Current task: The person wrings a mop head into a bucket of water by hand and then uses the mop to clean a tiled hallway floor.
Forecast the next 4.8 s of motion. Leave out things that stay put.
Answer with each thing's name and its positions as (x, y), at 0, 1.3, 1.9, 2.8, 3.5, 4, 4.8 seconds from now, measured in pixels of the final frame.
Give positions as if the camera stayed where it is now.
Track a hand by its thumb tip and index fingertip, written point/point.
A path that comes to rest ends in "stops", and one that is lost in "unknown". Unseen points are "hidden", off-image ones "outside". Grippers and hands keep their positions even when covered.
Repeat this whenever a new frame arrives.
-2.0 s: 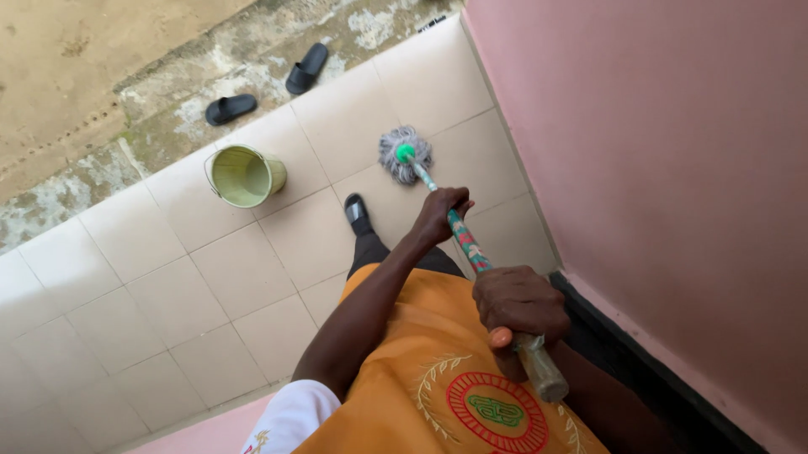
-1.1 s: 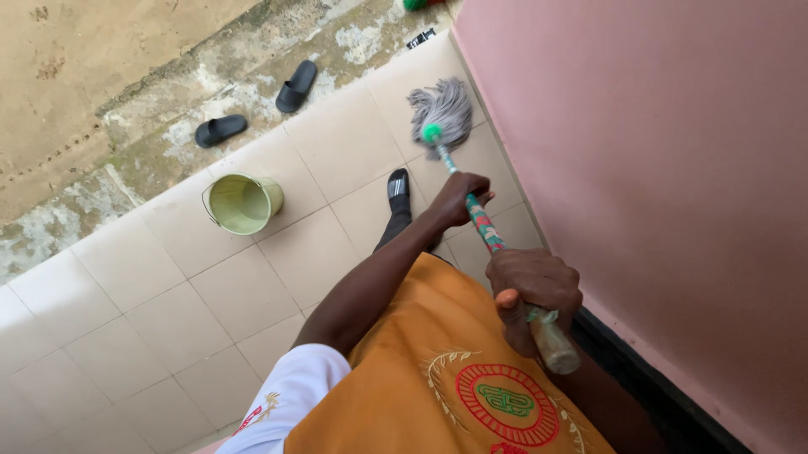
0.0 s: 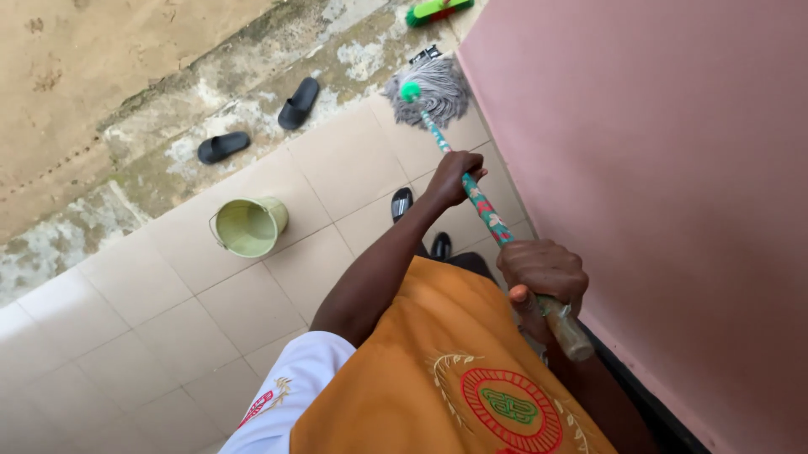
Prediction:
grey string mop with patterned handle: (471, 187) (575, 293) (428, 260) (337, 241) (311, 282) (456, 299) (587, 347)
left hand: (486, 173)/(471, 175) (569, 245)/(550, 249) (459, 215)/(447, 224) (380, 194)/(373, 203) (351, 232)/(348, 245) (469, 246)/(462, 253) (575, 291)/(558, 293)
right hand: (511, 293)/(523, 296) outside (430, 417)/(464, 392) (314, 345)/(354, 352) (282, 392)/(323, 382) (496, 423)/(532, 422) outside

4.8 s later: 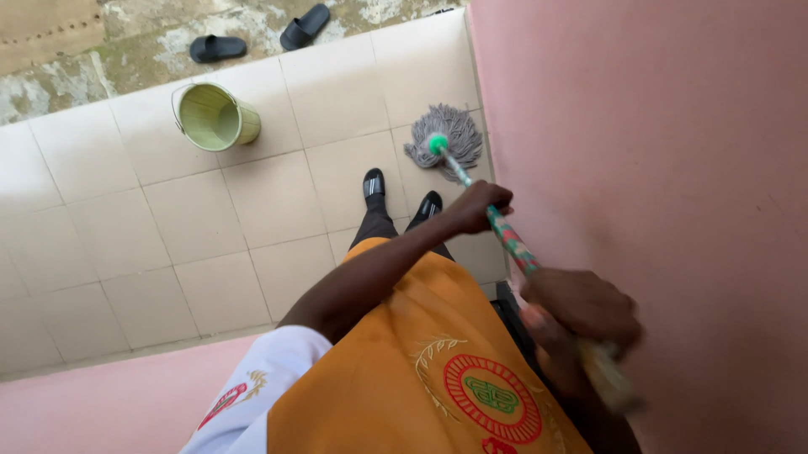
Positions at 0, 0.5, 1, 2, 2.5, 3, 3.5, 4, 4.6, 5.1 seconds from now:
grey string mop with patterned handle: (496, 219) (474, 177) (384, 212) (330, 259) (302, 299) (418, 288) (516, 322) (517, 311) (525, 267) (474, 357)
left hand: (510, 209)/(493, 208) (498, 166)/(481, 168) (407, 183)/(398, 195) (380, 215)/(367, 224) (338, 252)/(329, 262) (443, 243)/(434, 246) (529, 283)/(512, 283) (523, 271)/(507, 271) (535, 233)/(525, 231) (494, 315)/(483, 315)
right hand: (530, 303)/(538, 316) (458, 268)/(492, 279) (396, 299)/(436, 295) (273, 390)/(321, 373) (297, 401)/(329, 392) (427, 419)/(453, 425) (536, 442)/(555, 453) (554, 453)/outside (538, 385)/(563, 401) outside

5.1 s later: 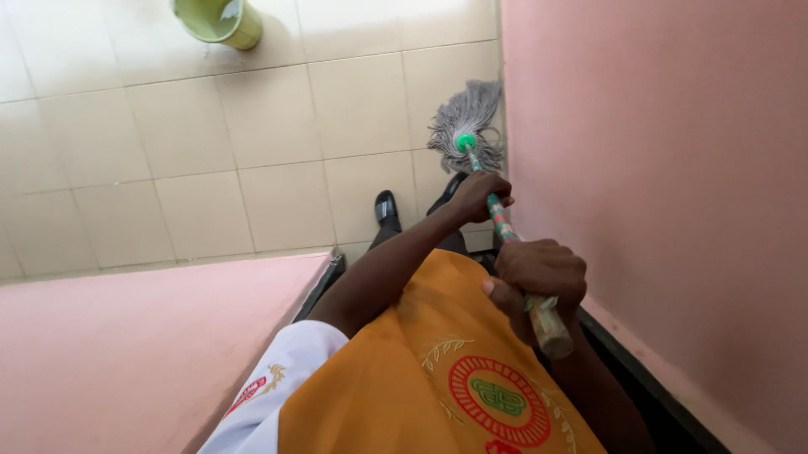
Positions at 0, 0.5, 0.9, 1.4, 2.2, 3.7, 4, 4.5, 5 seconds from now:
grey string mop with patterned handle: (495, 206) (358, 220) (365, 220) (337, 204) (364, 242) (362, 236) (361, 239) (492, 308) (486, 376)
left hand: (510, 201)/(497, 201) (387, 192)/(379, 201) (403, 196)/(394, 200) (385, 172)/(377, 179) (384, 196)/(381, 207) (382, 203)/(375, 210) (385, 201)/(378, 210) (514, 270)/(505, 270) (492, 331)/(485, 320)
right hand: (487, 274)/(514, 288) (350, 306)/(383, 308) (343, 299)/(370, 305) (292, 318)/(329, 312) (388, 331)/(411, 312) (372, 335)/(397, 329) (367, 353)/(387, 346) (474, 416)/(496, 431) outside

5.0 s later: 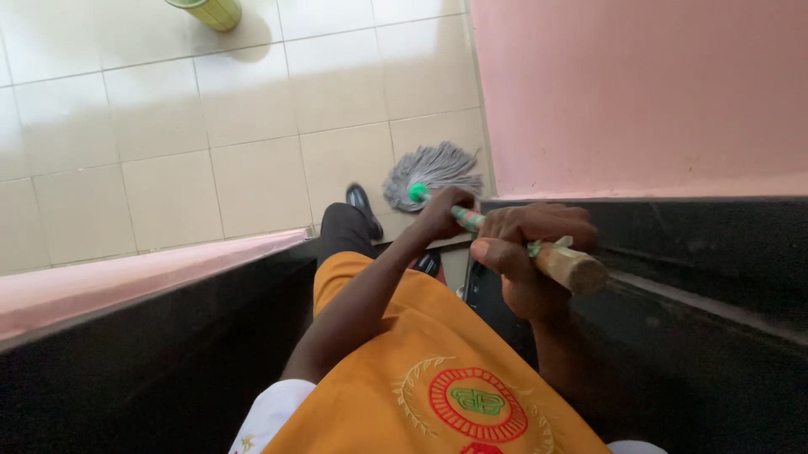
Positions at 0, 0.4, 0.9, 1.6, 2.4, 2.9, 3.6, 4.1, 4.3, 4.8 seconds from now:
grey string mop with patterned handle: (463, 217) (408, 216) (457, 187) (403, 160) (401, 145) (375, 125) (389, 115) (231, 79) (223, 76) outside
left hand: (476, 224)/(465, 211) (423, 199)/(411, 203) (484, 183)/(472, 183) (428, 150)/(419, 153) (426, 170)/(414, 163) (409, 127)/(398, 130) (441, 133)/(433, 136) (285, 90)/(280, 107) (280, 95)/(277, 109) outside
right hand: (482, 238)/(514, 262) (420, 291)/(454, 290) (434, 224)/(464, 236) (381, 216)/(425, 225) (412, 110)/(420, 104) (352, 178)/(381, 180) (301, 117)/(339, 131) (160, 75)/(211, 49) (155, 28)/outside outside

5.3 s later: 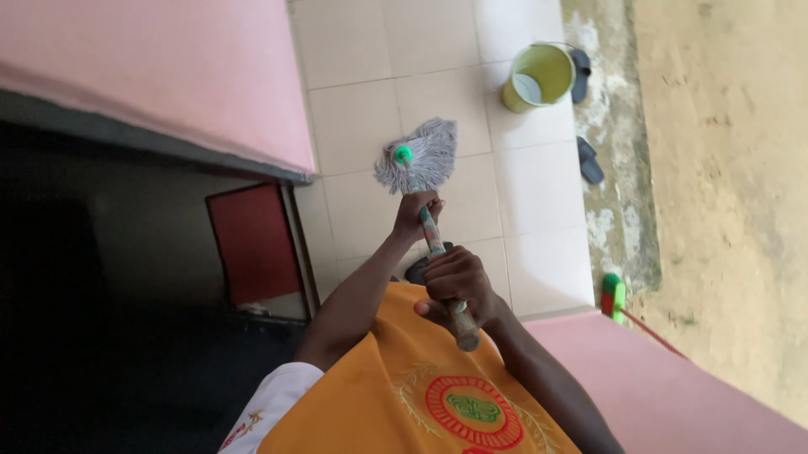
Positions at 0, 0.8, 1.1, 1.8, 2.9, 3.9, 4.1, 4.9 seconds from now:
grey string mop with patterned handle: (428, 221) (331, 265) (350, 240) (355, 224) (517, 72) (409, 79) (358, 85) (314, 64)
left hand: (443, 203)/(432, 210) (359, 237)/(351, 244) (385, 218)/(376, 221) (399, 220)/(390, 218) (518, 105)/(496, 115) (444, 106)/(435, 108) (395, 110)/(386, 121) (348, 82)/(340, 89)
right hand: (413, 302)/(462, 296) (304, 322)/(354, 320) (327, 321)/(361, 322) (305, 265)/(353, 274) (543, 18)/(580, 54) (352, 33)/(376, 68) (292, 29)/(327, 63) (279, 51)/(305, 55)

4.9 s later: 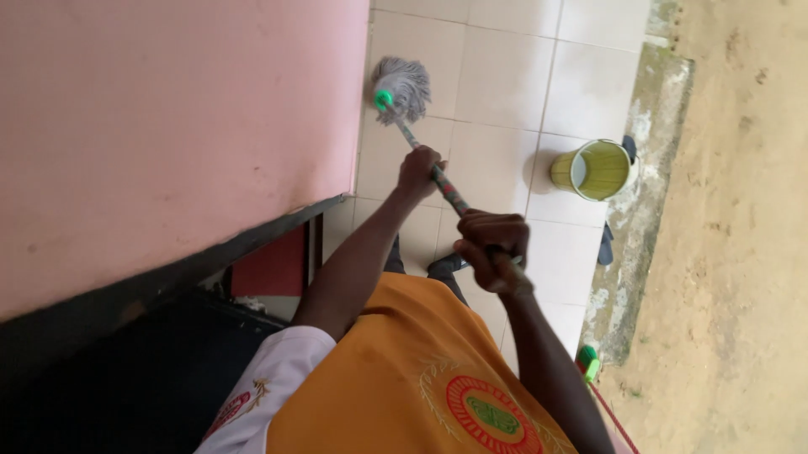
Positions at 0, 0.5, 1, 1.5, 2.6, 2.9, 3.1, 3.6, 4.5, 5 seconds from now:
grey string mop with patterned handle: (441, 180) (455, 237) (436, 193) (425, 172) (553, 259) (588, 296) (604, 301) (616, 260) (558, 100) (541, 51)
left hand: (444, 165)/(435, 169) (461, 216)/(449, 230) (441, 179)/(435, 181) (431, 156)/(420, 162) (544, 247)/(534, 241) (564, 290)/(546, 284) (565, 287)/(547, 280) (576, 237)/(566, 235) (547, 112)/(529, 120) (515, 77)/(502, 92)
right hand: (459, 242)/(484, 255) (511, 302)/(514, 297) (464, 253)/(479, 270) (438, 234)/(455, 241) (573, 331)/(599, 350) (638, 352)/(659, 379) (690, 364)/(703, 392) (699, 355)/(730, 375) (588, 138)/(632, 146) (651, 29)/(696, 26)

